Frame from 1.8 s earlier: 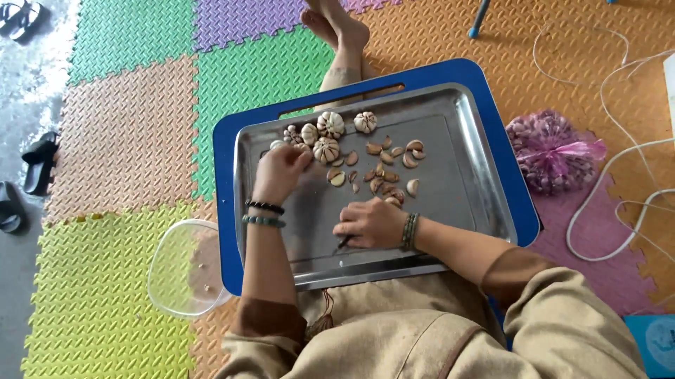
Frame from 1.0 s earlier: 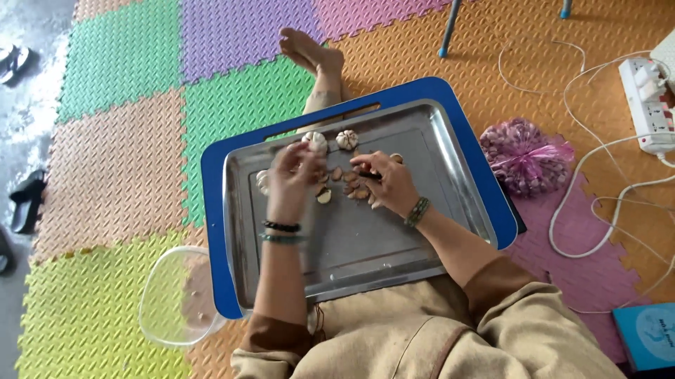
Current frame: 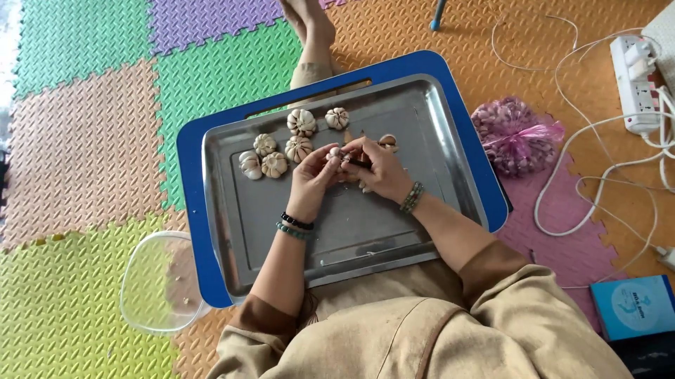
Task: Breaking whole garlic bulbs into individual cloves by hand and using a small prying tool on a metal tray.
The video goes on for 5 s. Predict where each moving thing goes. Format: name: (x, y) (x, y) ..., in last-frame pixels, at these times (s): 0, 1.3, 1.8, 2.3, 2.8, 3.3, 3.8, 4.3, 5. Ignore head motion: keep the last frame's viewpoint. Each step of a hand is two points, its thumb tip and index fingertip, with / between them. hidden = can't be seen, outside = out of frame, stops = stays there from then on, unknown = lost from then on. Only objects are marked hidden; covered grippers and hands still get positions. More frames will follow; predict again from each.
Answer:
small black-handled knife: (359, 162) (380, 135) (362, 158) (379, 141) (368, 143) (374, 132) (377, 132) (381, 130) (372, 145)
small partial garlic bulb: (336, 155) (340, 157) (342, 161) (344, 163) (345, 168) (338, 157) (337, 152) (336, 151) (345, 156)
left hand: (337, 157)/(336, 143) (340, 159)/(338, 146) (342, 160)/(343, 153) (333, 158)/(339, 152) (334, 154)/(353, 171) (327, 156)/(337, 146) (328, 159)/(331, 142) (330, 159)/(329, 142) (323, 152)/(338, 145)
right hand: (343, 165)/(344, 148) (365, 131)/(359, 145) (347, 155)/(348, 155) (357, 141)/(354, 138) (354, 143)/(350, 154) (358, 134)/(354, 148) (365, 134)/(359, 150) (370, 129)/(361, 148) (349, 157)/(349, 146)

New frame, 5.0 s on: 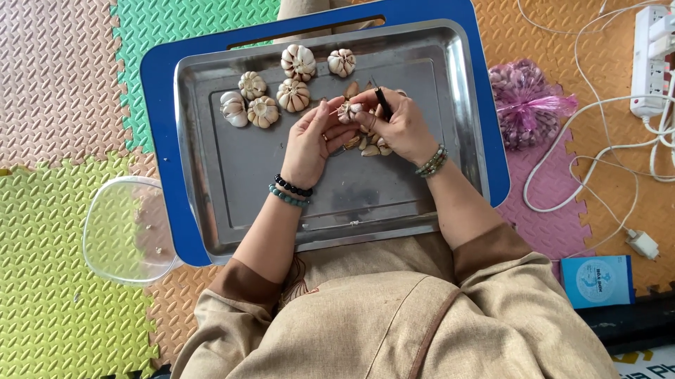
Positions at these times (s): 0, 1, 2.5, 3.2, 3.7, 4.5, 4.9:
small black-handled knife: (382, 101) (367, 115) (361, 127) (362, 112) (368, 105) (373, 100) (370, 105)
left hand: (324, 103)/(341, 97) (345, 117)/(343, 111) (103, 124)/(91, 116) (125, 151)/(105, 138) (339, 148)/(343, 141) (351, 130)/(348, 120) (342, 123)/(341, 113)
right hand: (354, 114)/(354, 100) (342, 124)/(348, 110) (348, 140)/(349, 127) (353, 116)/(361, 110) (366, 107)/(369, 101) (355, 111)/(356, 110) (340, 114)/(346, 111)

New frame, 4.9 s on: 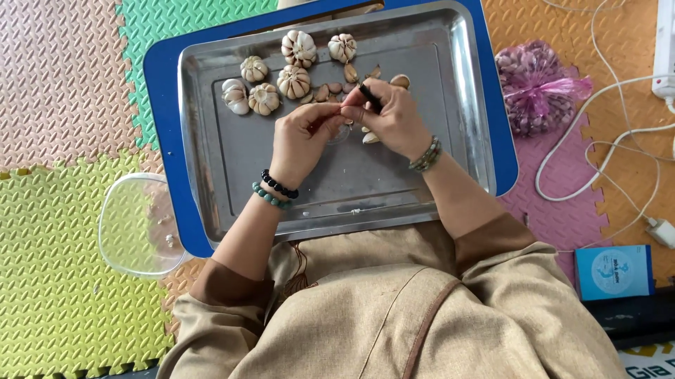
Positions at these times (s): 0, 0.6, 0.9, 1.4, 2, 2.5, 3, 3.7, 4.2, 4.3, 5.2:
small black-handled knife: (369, 96) (369, 82) (351, 36) (349, 84) (360, 105) (361, 105) (358, 111) (364, 99) (371, 94) (382, 87) (375, 99)
whole purple-streaked garlic bulb: (342, 47) (342, 47) (339, 47) (317, 84) (329, 103) (338, 107) (338, 116) (336, 112) (335, 108) stops
left hand: (341, 116)/(340, 105) (116, 209)/(129, 208) (118, 185)/(98, 167) (320, 77)/(322, 63) (328, 107)/(326, 84) (338, 113)/(333, 84) (344, 123)/(337, 97) (339, 115)/(340, 105) (338, 111)/(342, 99) (329, 105)/(338, 98) (335, 110)/(339, 98)
right hand: (338, 107)/(345, 103) (361, 93)/(364, 82) (338, 58)/(347, 28) (318, 98)/(319, 64) (338, 107)/(340, 91) (339, 116)/(341, 86) (343, 105)/(337, 102) (350, 94)/(341, 98) (349, 94)/(350, 93) (358, 83)/(356, 84) (344, 99)/(343, 93)

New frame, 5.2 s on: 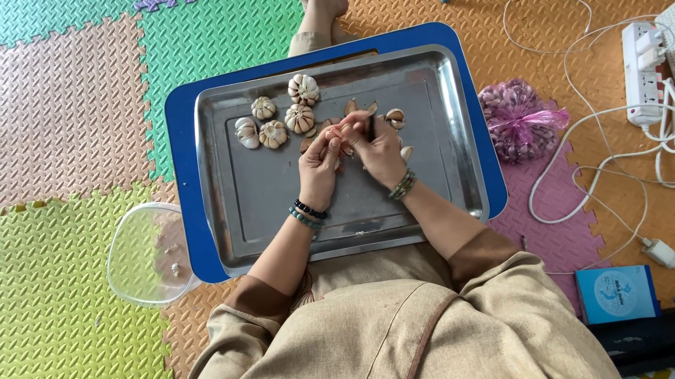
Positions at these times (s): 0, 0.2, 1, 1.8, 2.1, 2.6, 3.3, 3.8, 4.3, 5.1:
small black-handled knife: (371, 126) (391, 111) (355, 135) (354, 132) (103, 239) (305, 120) (362, 134) (365, 127) (348, 145) (361, 132)
left hand: (337, 137)/(339, 127) (332, 136)/(334, 119) (338, 139)/(343, 132) (340, 137)/(339, 129) (339, 139)/(338, 127) (324, 129)/(324, 119) (339, 138)/(339, 124) (337, 137)/(338, 122) (329, 139)/(325, 117) (348, 154)/(336, 135)
right hand: (345, 127)/(343, 122) (366, 108)/(370, 92) (343, 133)/(342, 130) (316, 129)/(320, 124) (87, 250)/(67, 242) (280, 124)/(288, 103) (341, 138)/(347, 134) (348, 124)/(348, 125) (324, 155)/(326, 132) (337, 138)/(340, 133)

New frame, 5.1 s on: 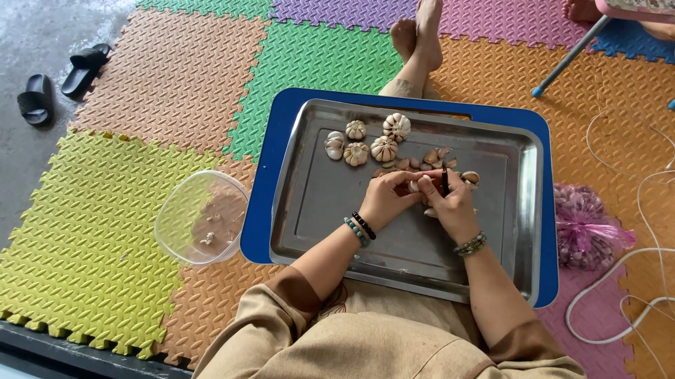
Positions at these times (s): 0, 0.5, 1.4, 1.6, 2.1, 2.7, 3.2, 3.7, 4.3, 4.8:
small black-handled knife: (445, 180) (457, 176) (455, 180) (458, 179) (464, 171) (456, 179) (440, 182) (461, 176) (437, 187) (442, 187)
whole purple-streaked garlic bulb: (417, 185) (418, 183) (426, 177) (428, 178) (400, 182) (413, 171) (418, 183) (412, 172) (419, 186) (421, 188)
left hand: (424, 195)/(419, 175) (426, 193)/(420, 174) (426, 183)/(428, 177) (427, 182)/(430, 176) (423, 186)/(407, 155) (415, 180)/(411, 154) (431, 191)/(429, 169) (416, 181)/(410, 160) (428, 200)/(422, 178) (431, 201)/(424, 179)
right hand: (422, 177)/(424, 174) (438, 173)/(427, 174) (438, 172)/(426, 170) (443, 168)/(429, 169) (447, 164)/(456, 154) (434, 173)/(436, 179) (424, 176)/(421, 172) (441, 172)/(464, 152) (423, 178)/(422, 190) (427, 173)/(427, 194)

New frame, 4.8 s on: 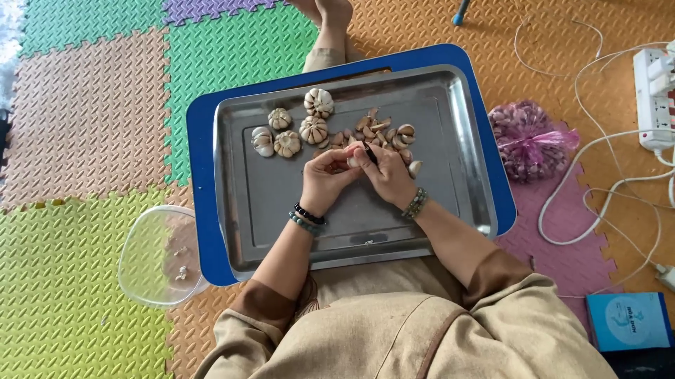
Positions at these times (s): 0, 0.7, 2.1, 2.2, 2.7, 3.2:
small black-handled knife: (370, 154) (386, 140) (372, 146) (371, 147) (372, 145) (380, 143)
whole purple-streaked garlic bulb: (353, 160) (343, 151) hidden hidden (353, 150) (358, 147)
left hand: (369, 169)/(356, 149) (337, 162)/(343, 141) (353, 159)/(354, 171) (351, 156)/(351, 166) (360, 157)/(354, 149) (357, 157)/(359, 150)
right hand: (350, 145)/(360, 164) (371, 127)/(372, 155) (361, 151)/(369, 148) (360, 152)/(369, 146) (356, 145)/(358, 133) (363, 140)/(362, 143)

